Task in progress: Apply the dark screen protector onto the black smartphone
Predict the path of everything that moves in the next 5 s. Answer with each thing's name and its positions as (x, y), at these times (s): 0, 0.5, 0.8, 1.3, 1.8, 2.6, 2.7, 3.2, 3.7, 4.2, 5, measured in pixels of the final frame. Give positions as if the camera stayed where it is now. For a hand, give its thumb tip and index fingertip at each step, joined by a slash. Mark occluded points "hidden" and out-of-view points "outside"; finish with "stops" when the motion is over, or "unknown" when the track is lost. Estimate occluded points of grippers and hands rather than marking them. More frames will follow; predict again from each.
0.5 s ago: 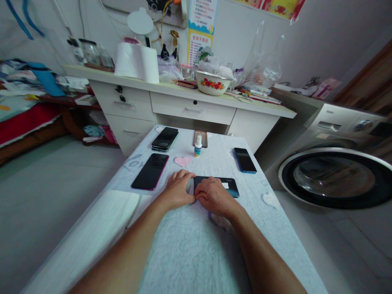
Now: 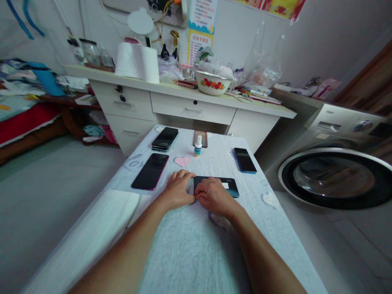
right hand: (200, 196)/(196, 198) (201, 196)/(196, 198) (200, 196)/(196, 198) (201, 196)/(196, 198) (201, 196)/(197, 198) (201, 196)/(197, 198) (201, 196)/(196, 198) (201, 195)/(196, 197) (201, 195)/(197, 197) (200, 193)/(197, 194) (205, 184)/(204, 185)

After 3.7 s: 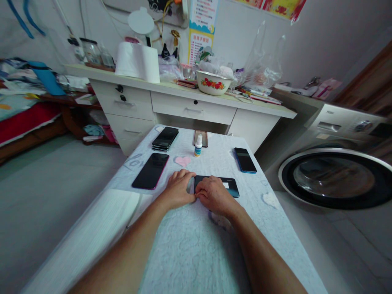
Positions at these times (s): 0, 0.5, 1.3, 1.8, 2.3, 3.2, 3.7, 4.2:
right hand: (201, 194)/(197, 196) (201, 192)/(198, 194) (205, 183)/(204, 184) (205, 187)/(201, 190) (204, 191)/(199, 195) (206, 197)/(203, 199) (214, 195)/(210, 198) (216, 194)/(212, 197)

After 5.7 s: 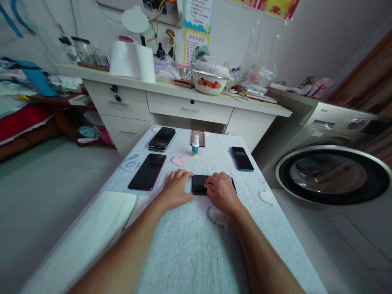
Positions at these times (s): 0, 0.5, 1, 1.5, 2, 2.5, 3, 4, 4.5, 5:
right hand: (208, 186)/(206, 188) (208, 188)/(205, 190) (200, 187)/(199, 189) (196, 190)/(194, 191) (200, 192)/(198, 193) (207, 192)/(204, 192) stops

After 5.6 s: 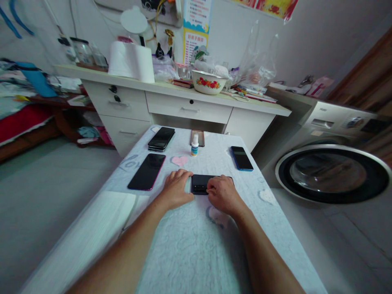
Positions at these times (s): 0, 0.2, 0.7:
right hand: (212, 192)/(209, 192) (208, 192)/(205, 193) (204, 193)/(200, 193)

